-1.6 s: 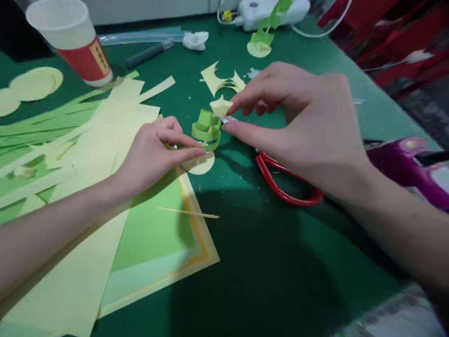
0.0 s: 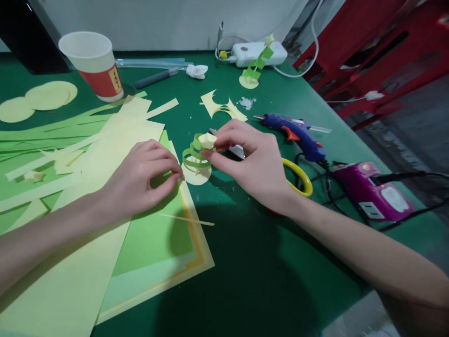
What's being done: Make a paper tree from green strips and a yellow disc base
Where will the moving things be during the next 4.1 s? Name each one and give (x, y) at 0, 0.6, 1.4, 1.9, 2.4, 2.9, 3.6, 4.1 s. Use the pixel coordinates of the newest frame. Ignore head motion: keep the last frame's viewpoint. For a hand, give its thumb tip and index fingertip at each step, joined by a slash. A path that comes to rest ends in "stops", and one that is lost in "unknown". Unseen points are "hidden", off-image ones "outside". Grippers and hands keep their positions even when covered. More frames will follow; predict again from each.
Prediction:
green spiral paper tree with yellow star and disc base: (199, 158) (202, 156) (204, 156) (206, 154) (204, 156) (206, 158) (217, 148) (223, 151)
left hand: (181, 178)/(185, 180) (195, 166)/(193, 161) (204, 165)/(205, 164) (206, 166)/(207, 162) (206, 166)/(204, 164) (204, 167)/(203, 165) (194, 145)/(189, 150) (209, 192)/(220, 177)
right hand: (204, 153)/(207, 158) (208, 152)/(210, 155) (228, 170)/(214, 168) (241, 180)/(226, 179) (222, 168)/(211, 171) (237, 152)/(224, 156) (226, 143)/(230, 149) (230, 146)/(238, 153)

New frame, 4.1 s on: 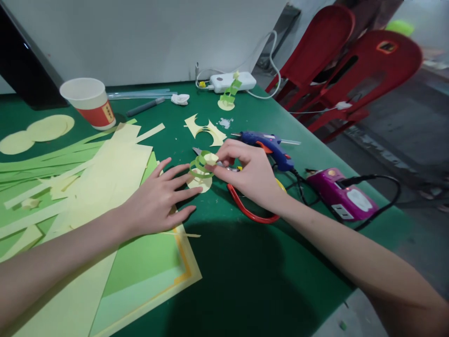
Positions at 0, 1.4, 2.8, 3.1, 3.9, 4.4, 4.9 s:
green spiral paper tree with yellow star and disc base: (202, 171) (205, 165) (205, 171) (204, 171) (203, 172) (193, 178) (195, 178)
left hand: (194, 208)/(205, 192) (208, 180)/(201, 185) (181, 144)/(164, 144) (184, 130)/(162, 146) (174, 153)/(180, 136) (168, 170)/(178, 161) (172, 173)/(181, 163)
right hand: (208, 167)/(214, 173) (211, 169)/(213, 174) (208, 166)/(216, 174) (210, 166)/(214, 175) (209, 166)/(217, 174) (201, 174)/(206, 179) (201, 174)/(209, 180)

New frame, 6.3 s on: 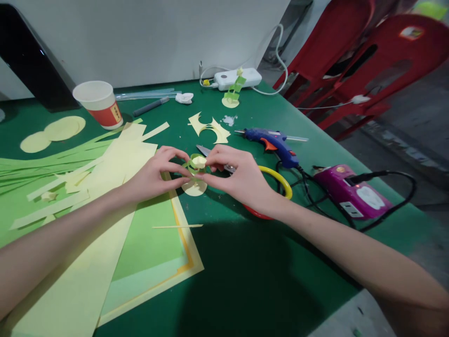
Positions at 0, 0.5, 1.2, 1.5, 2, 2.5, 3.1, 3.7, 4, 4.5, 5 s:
left hand: (191, 182)/(193, 181) (192, 180)/(180, 175) (197, 183)/(193, 178) (197, 183)/(193, 178) (197, 184)/(200, 181) stops
right hand: (197, 175)/(202, 177) (198, 171)/(204, 180) (198, 172)/(205, 180) (197, 171)/(203, 179) (197, 172)/(202, 180) (205, 171)/(204, 164) (212, 189)/(203, 190) (212, 190)/(204, 192) (211, 191)/(203, 192) (212, 191)/(206, 195) (216, 189)/(206, 189)

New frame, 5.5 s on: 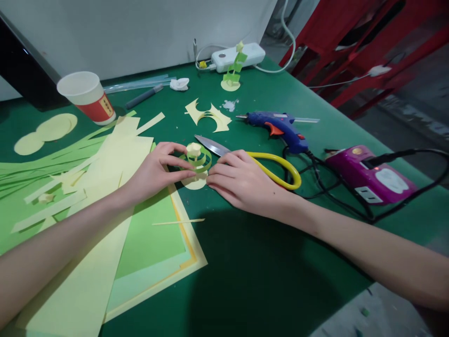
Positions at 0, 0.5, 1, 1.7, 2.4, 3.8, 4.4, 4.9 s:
left hand: (197, 176)/(198, 173) (197, 175)/(198, 172) (197, 175)/(197, 172) (197, 175)/(198, 173) (197, 175)/(198, 173) (179, 172)/(189, 167) (174, 165)/(181, 153) (183, 163)/(184, 153)
right hand: (209, 184)/(206, 185) (209, 183)/(208, 182) (214, 186)/(211, 188) (221, 179)/(217, 181) (226, 168)/(232, 173) (197, 160)/(199, 166) stops

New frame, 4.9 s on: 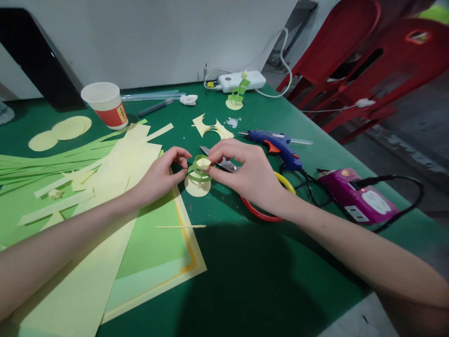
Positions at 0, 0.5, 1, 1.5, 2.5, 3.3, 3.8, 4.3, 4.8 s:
green spiral paper tree with yellow star and disc base: (199, 175) (200, 175) (200, 175) (199, 175) (219, 152) (214, 177) (215, 179) (217, 167) (207, 174)
left hand: (190, 170)/(192, 161) (195, 175)/(200, 159) (180, 172)/(193, 152) (182, 172)/(194, 155) (187, 174)/(192, 148) (203, 199)/(199, 200) (201, 202)/(195, 205) (204, 199)/(196, 205) (202, 206)/(191, 204)
right hand: (206, 168)/(210, 174) (205, 167)/(210, 174) (205, 168)/(211, 174) (206, 168)/(210, 174) (228, 136)/(232, 140) (215, 162)/(230, 166) (213, 165)/(232, 168) (223, 154)/(236, 160) (216, 165)/(221, 173)

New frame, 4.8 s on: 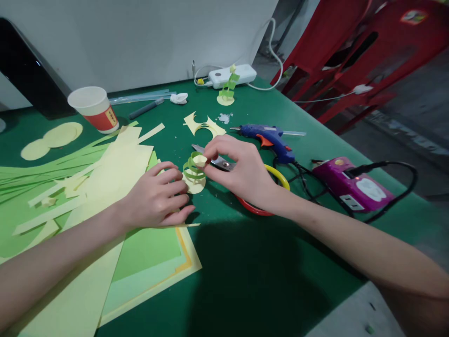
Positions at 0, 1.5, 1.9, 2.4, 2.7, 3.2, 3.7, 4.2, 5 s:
left hand: (193, 205)/(183, 204) (181, 207)/(190, 194) (182, 206)/(191, 195) (182, 206)/(191, 195) (183, 206)/(191, 195) (181, 206)/(190, 195) (183, 208)/(189, 196) (178, 197)/(183, 193) (176, 195)/(179, 195)
right hand: (203, 163)/(208, 171) (201, 168)/(198, 156) (224, 181)/(210, 182) (219, 189)/(201, 185) (219, 188)/(203, 188) (213, 168)/(209, 160) (197, 171)/(193, 171) (197, 173)/(196, 178) (201, 183)/(198, 158)

